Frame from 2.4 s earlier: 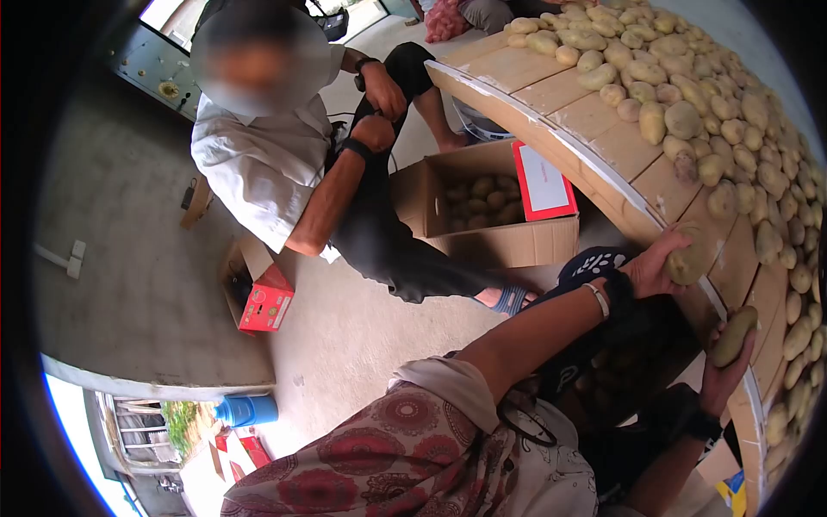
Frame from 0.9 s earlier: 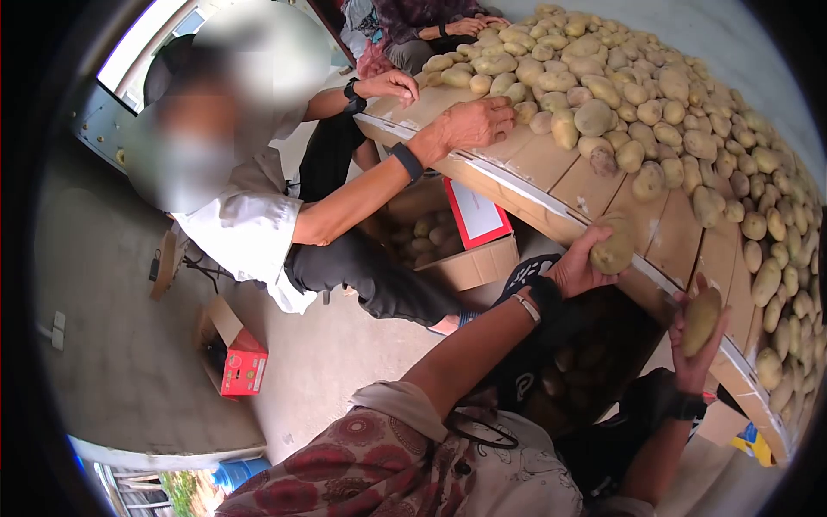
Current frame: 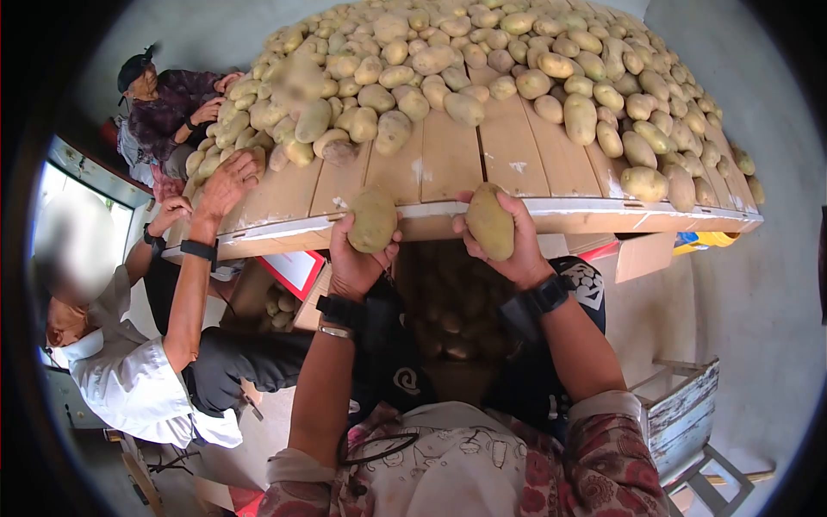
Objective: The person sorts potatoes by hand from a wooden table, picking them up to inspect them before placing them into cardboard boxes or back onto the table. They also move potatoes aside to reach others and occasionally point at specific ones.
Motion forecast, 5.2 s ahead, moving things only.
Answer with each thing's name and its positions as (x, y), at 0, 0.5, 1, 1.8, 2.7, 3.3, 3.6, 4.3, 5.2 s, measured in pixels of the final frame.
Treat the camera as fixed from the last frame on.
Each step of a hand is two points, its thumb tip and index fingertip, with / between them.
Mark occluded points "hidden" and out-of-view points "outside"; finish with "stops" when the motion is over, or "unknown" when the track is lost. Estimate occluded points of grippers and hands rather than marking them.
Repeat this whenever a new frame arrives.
long yellow potato: (490, 222) (492, 221) (481, 219) (487, 214) (489, 213) (501, 208) (488, 211) (476, 207) (466, 216)
left hand: (347, 212)/(384, 199) (346, 212)/(378, 199) (346, 207)/(374, 196) (345, 206)/(377, 195) (345, 205)/(379, 193) (344, 205)/(375, 191) (342, 207)/(367, 192) (342, 210)/(360, 188) (343, 209)/(359, 188)
right hand: (505, 190)/(462, 196) (505, 181)/(460, 185) (495, 178)/(456, 185) (495, 174)/(478, 177) (507, 172)/(484, 178) (522, 170)/(488, 178) (507, 174)/(476, 180) (483, 178)/(454, 181) (474, 185)/(451, 189)

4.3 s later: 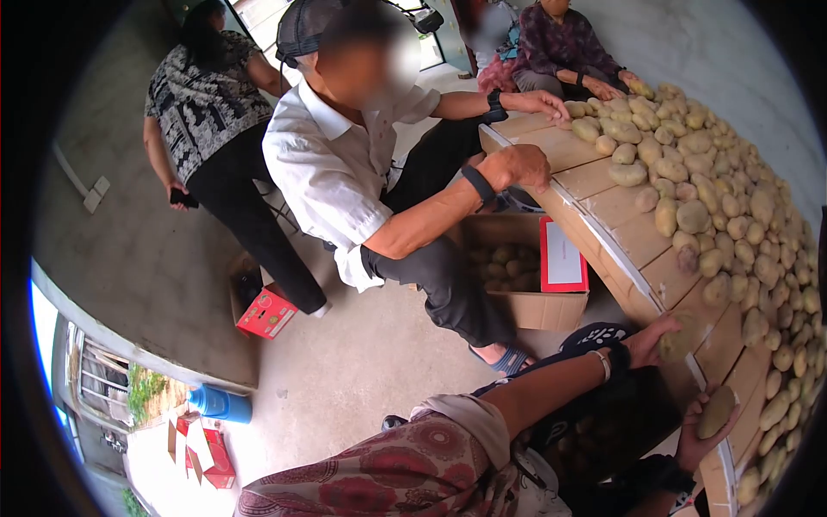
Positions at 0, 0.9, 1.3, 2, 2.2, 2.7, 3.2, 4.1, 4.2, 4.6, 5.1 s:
long yellow potato: (715, 412) (703, 406) (707, 404) (713, 406) (711, 406) (711, 404) (708, 408) (683, 406) (664, 407) hidden hidden
left hand: (679, 323)/(690, 318) (680, 323)/(689, 316) (680, 323)/(691, 317) (690, 318)/(698, 335) stops
right hand: (733, 402)/(722, 383) (724, 397)/(714, 382) (726, 400)/(717, 383) (740, 399)/(728, 390) (739, 395)/(724, 390) (741, 397)/(724, 381) (735, 398)/(722, 387) (734, 402)/(724, 394) (743, 407)/(733, 397) stops

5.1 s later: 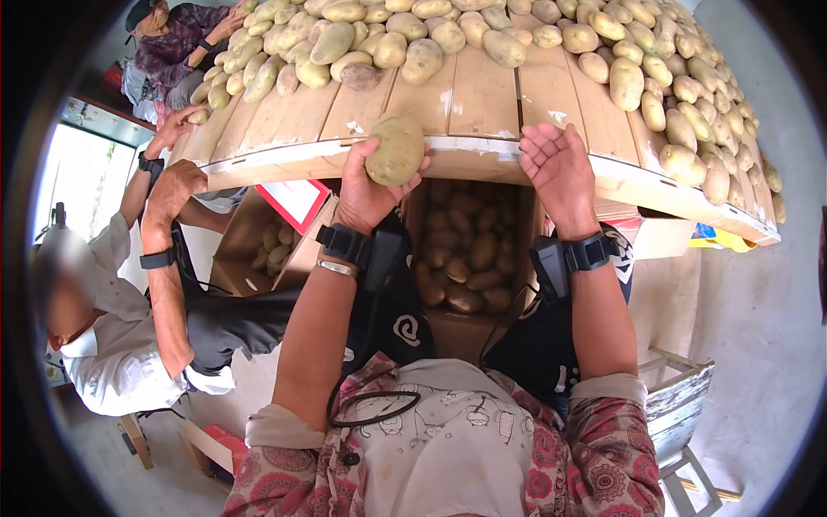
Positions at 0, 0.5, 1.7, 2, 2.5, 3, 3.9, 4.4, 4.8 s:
large oval potato: (395, 150) (393, 151) (420, 160) (413, 160) (423, 184) (434, 177) (440, 189) hidden hidden
left hand: (369, 135)/(411, 129) (363, 131)/(410, 128) (404, 137)/(429, 132) (385, 130)/(424, 132) (414, 151)/(451, 172) (408, 142)/(448, 160) (414, 169)/(439, 156) (381, 149)/(393, 132) (386, 159)/(392, 140)
right hand: (572, 127)/(541, 126) (563, 124)/(526, 128) (500, 131)/(451, 153) (487, 140)/(450, 153) (460, 179)/(445, 142) (460, 165)/(453, 152) (481, 165)/(464, 159) (531, 134)/(503, 133) (527, 142)/(515, 138)

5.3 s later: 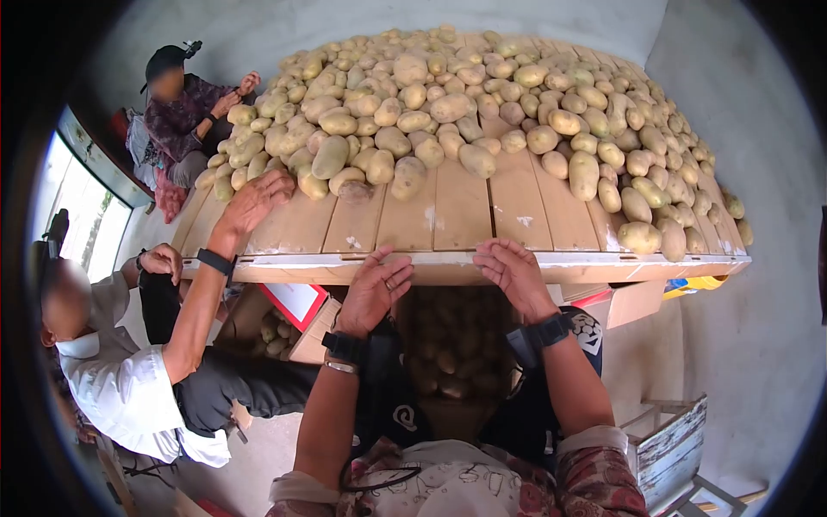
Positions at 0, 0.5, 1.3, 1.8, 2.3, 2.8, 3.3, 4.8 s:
small tan potato: (487, 147) (487, 147) (487, 147) (487, 147) (487, 147) (490, 193) (491, 247) (467, 241)
greenish spotted potato: (477, 160) (477, 160) (477, 160) (445, 214) (429, 215) stops
plump brownish potato: hidden hidden hidden (445, 141) (456, 165) stops
left hand: (388, 264)/(390, 249) (388, 266)/(390, 254) (367, 259)/(372, 249) (379, 247)/(391, 231) (377, 248)/(392, 220) (361, 256)/(390, 232) (360, 250)/(383, 235) (381, 243)/(399, 232)
right hand: (496, 248)/(487, 245) (467, 178)/(467, 168) (432, 95)/(450, 102) (438, 133)/(461, 142) (493, 217)/(506, 198) (482, 232)/(488, 223) (493, 217)/(478, 211) (498, 227)/(481, 207)

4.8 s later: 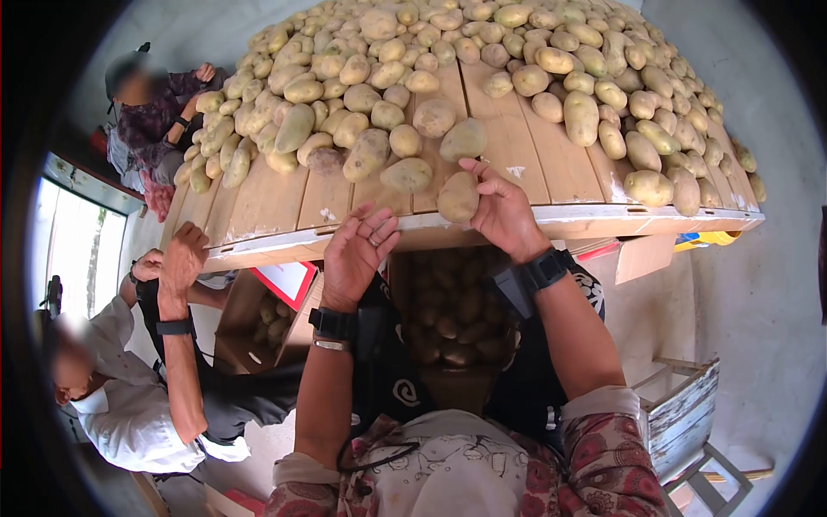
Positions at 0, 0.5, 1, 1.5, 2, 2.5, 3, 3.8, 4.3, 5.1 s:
small tan potato: (459, 196) (481, 188) (493, 189) (492, 185) (498, 191) (494, 208) (474, 210) (478, 218) (488, 218) (470, 211)
greenish spotted potato: (406, 176) (406, 176) (406, 176) (415, 173) (395, 193) (352, 241) (355, 243) (355, 241) stops
left hand: (350, 219)/(372, 202) (350, 220)/(371, 203) (395, 196)/(388, 174) (418, 190)/(412, 152) (392, 184)/(393, 176) (325, 220)/(360, 227) (333, 223)/(363, 223) (334, 221)/(361, 221) (335, 219)/(362, 220) (330, 225)/(364, 215)
right hand: (482, 186)/(462, 164) (503, 159)/(481, 150) (519, 155)/(501, 164) (527, 153)/(508, 163) (523, 152)/(502, 165) (500, 174)/(484, 187) (502, 214)/(480, 186) (492, 191)/(469, 193) (504, 191)/(482, 196) (474, 205)/(450, 182)

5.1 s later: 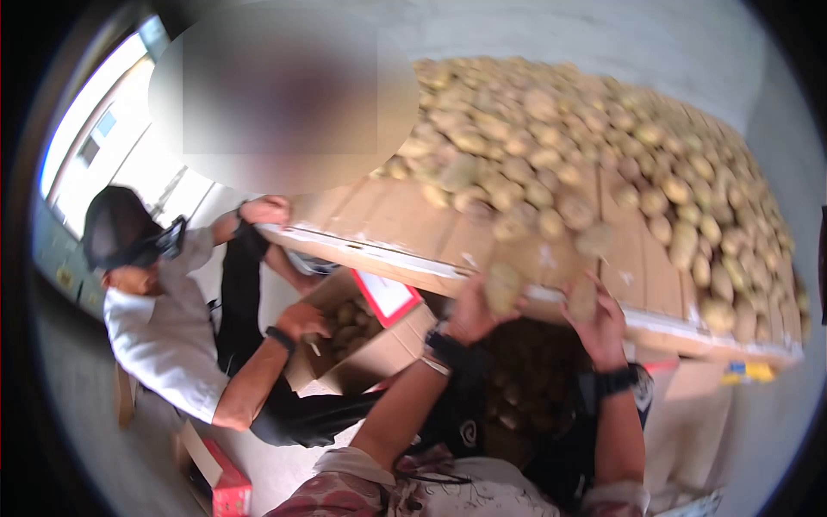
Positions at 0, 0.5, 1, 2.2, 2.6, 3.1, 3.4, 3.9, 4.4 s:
small tan potato: (583, 299) (590, 318) (593, 320) (575, 328) hidden hidden hidden hidden hidden
right hand: (601, 295)/(587, 272) (604, 290)/(582, 285) (602, 295)/(597, 293) stops

